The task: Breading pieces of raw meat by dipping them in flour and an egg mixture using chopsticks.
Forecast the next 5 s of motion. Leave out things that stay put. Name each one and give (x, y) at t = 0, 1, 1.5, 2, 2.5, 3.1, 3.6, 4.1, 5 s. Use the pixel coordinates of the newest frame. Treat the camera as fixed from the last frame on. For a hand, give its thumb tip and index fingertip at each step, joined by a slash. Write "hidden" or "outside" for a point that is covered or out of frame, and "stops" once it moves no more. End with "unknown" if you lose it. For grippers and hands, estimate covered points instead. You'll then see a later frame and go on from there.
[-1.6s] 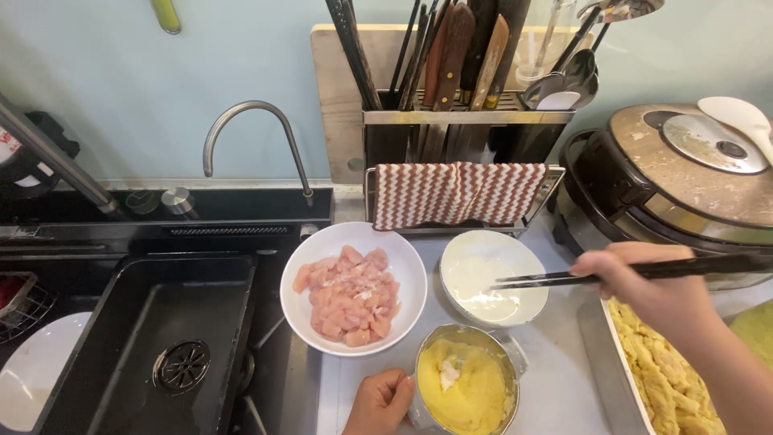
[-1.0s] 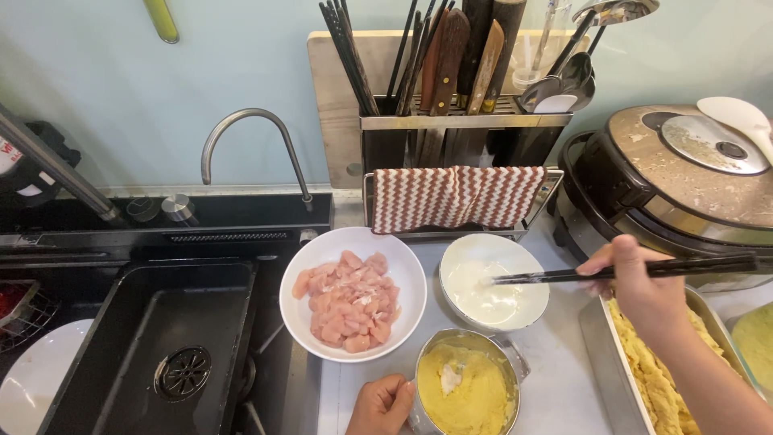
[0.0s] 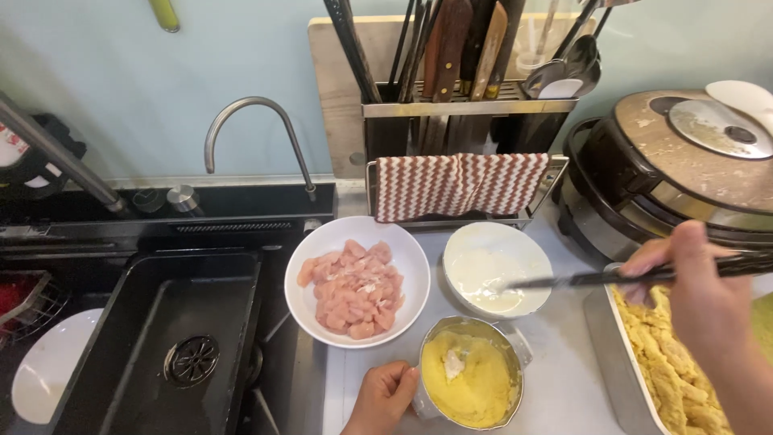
pair of black chopsticks: (640, 274) (473, 220) (467, 214) stops
right hand: (685, 232)/(637, 269) (476, 206)/(493, 208) (454, 411)/(456, 399) (452, 387)/(435, 345) (452, 392)/(432, 354) (458, 387)/(438, 351) (458, 382)/(433, 347) (455, 378)/(435, 355) (456, 376)/(434, 343)

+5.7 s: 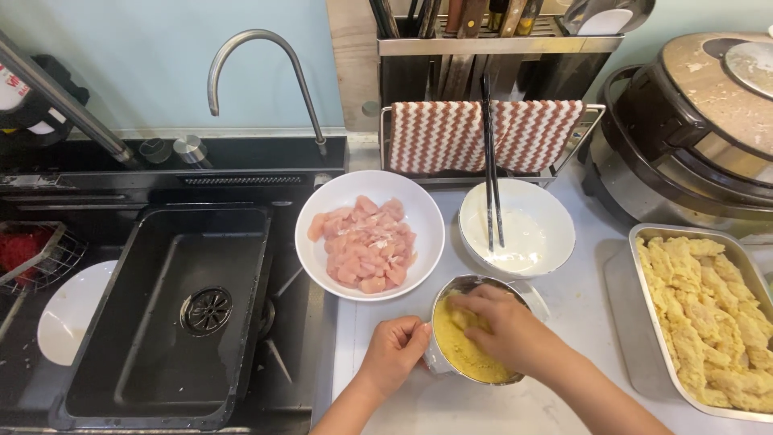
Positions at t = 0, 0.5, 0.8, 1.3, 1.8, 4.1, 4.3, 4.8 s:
pair of black chopsticks: (490, 166) (490, 166) (490, 166) (490, 166) (490, 166) (519, 175) (566, 189) (726, 183)
metal cup of yellow breading: (482, 330) (485, 325) (489, 326) (494, 327) (491, 331) (524, 324) (535, 322) (535, 322)
battered meat piece: hidden (464, 319) (480, 323) (494, 316) (475, 324) hidden hidden hidden
left hand: (429, 328)/(418, 352) (430, 327)/(417, 352) (431, 328)/(418, 352) (432, 327)/(417, 352) (431, 329)/(419, 354) (438, 327)/(435, 347) (334, 289)/(352, 293) (325, 280)/(349, 257)
right hand: (470, 334)/(449, 306) (473, 333)/(454, 313) (490, 284)/(453, 293) (494, 267)/(476, 301) (473, 312)/(464, 296) (507, 174)/(518, 177) (539, 174)/(549, 205) (677, 164)/(661, 182)

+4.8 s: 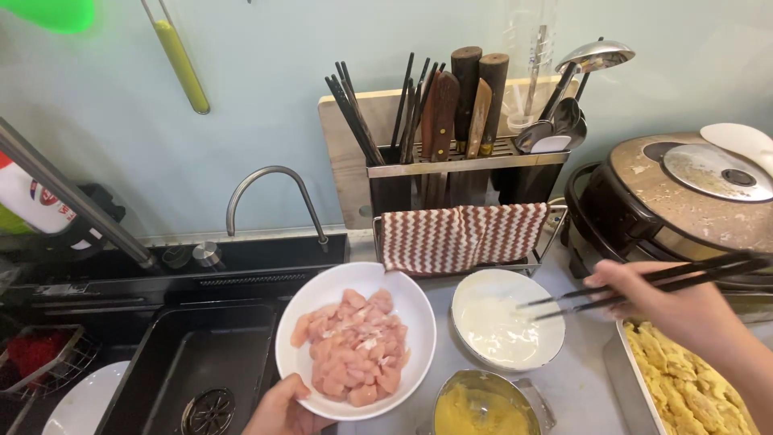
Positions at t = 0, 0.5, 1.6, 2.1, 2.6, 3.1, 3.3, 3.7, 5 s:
pair of black chopsticks: (646, 285) (585, 345) (577, 338) (566, 334) (581, 320) (566, 331) (591, 331) (569, 330) (621, 331)
white bowl of raw meat: (355, 341) (449, 350) (364, 353) (353, 346) (355, 338) stops
metal cup of yellow breading: (484, 413) (484, 413) (484, 413) (484, 413) (484, 413) outside stops
battered meat piece: hidden hidden (484, 333) (490, 328) (499, 325) (488, 334) (501, 326) (490, 338) (501, 338)
battered meat piece: hidden hidden (482, 320) (499, 318) stops
left hand: (308, 384)/(333, 357) (381, 364)/(382, 316) (315, 387)/(334, 362) (315, 385)/(330, 367) (322, 379)/(332, 372) (429, 421)/outside (422, 415)/(438, 428) (423, 428)/outside (426, 429)/outside
right hand: (603, 269)/(597, 282) (527, 337)/(525, 344) (541, 326)/(539, 331) (531, 320)/(544, 324) (542, 311)/(550, 316) (533, 319)/(539, 333) (558, 310)/(564, 326) (540, 311)/(545, 327) (572, 312)/(578, 325)

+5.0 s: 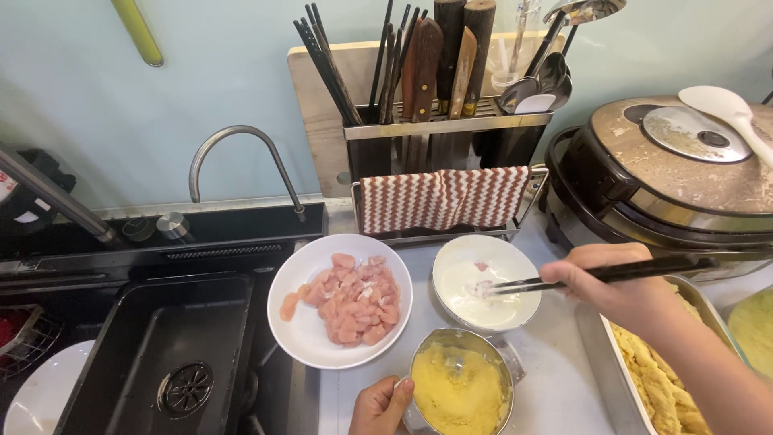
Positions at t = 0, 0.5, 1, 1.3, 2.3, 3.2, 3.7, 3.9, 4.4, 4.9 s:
pair of black chopsticks: (598, 275) (584, 270) (559, 296) (581, 274) (572, 289) (561, 268) (643, 270) (654, 276) (663, 280) (655, 280)
battered meat piece: (482, 290) (462, 284) (471, 297) (459, 279) (469, 290) (459, 271) (516, 257) (515, 259) (522, 259) (523, 263)
right hand: (551, 261)/(556, 274) (595, 237)/(564, 268) (523, 289)/(523, 302) (607, 242)/(572, 270) (538, 281)/(528, 294) (549, 242)/(529, 262) (646, 235)/(609, 260) (665, 242)/(620, 266) (663, 246)/(619, 270) (656, 243)/(617, 269)

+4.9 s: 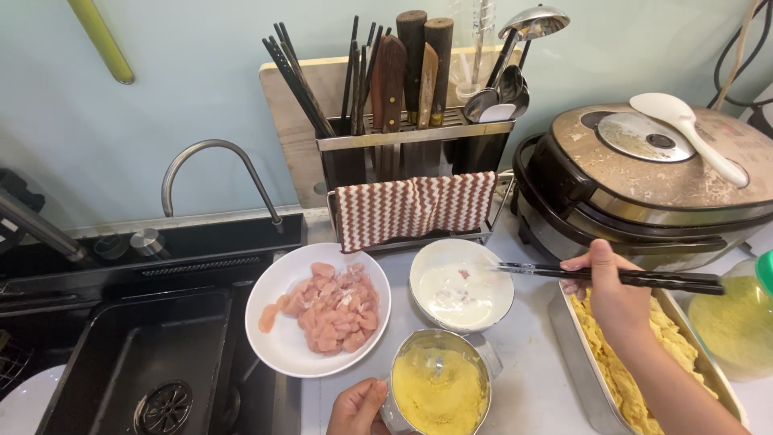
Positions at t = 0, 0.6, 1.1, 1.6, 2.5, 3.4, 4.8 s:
pair of black chopsticks: (606, 275) (605, 273) (568, 329) (536, 239) (425, 233) stops
battered meat piece: (487, 266) (482, 267) (439, 364) (417, 382) (417, 382) hidden hidden
right hand: (604, 241)/(573, 267) (605, 239)/(574, 266) (537, 308)/(532, 328) (494, 218)/(485, 254) (416, 423)/(412, 414) (412, 399)/(402, 361) (413, 397)/(398, 371)

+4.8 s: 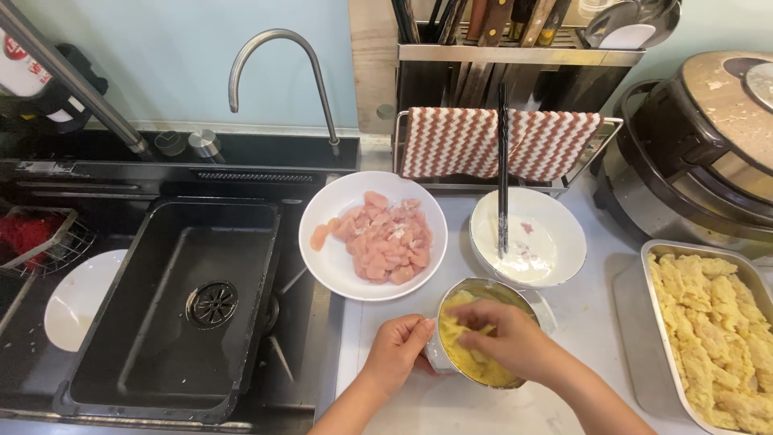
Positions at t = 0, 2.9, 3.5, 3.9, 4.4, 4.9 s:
pair of black chopsticks: (502, 172) (502, 172) (658, 209) (638, 230) (650, 265) (643, 251)
battered meat piece: (527, 227) (527, 227) (525, 241) (505, 242) (511, 253) (500, 239)
right hand: (464, 340)/(451, 312) (559, 169)/(556, 173) (612, 209)/(606, 213) (634, 199)/(600, 228) (616, 254)/(606, 251) (687, 218)/(634, 242)

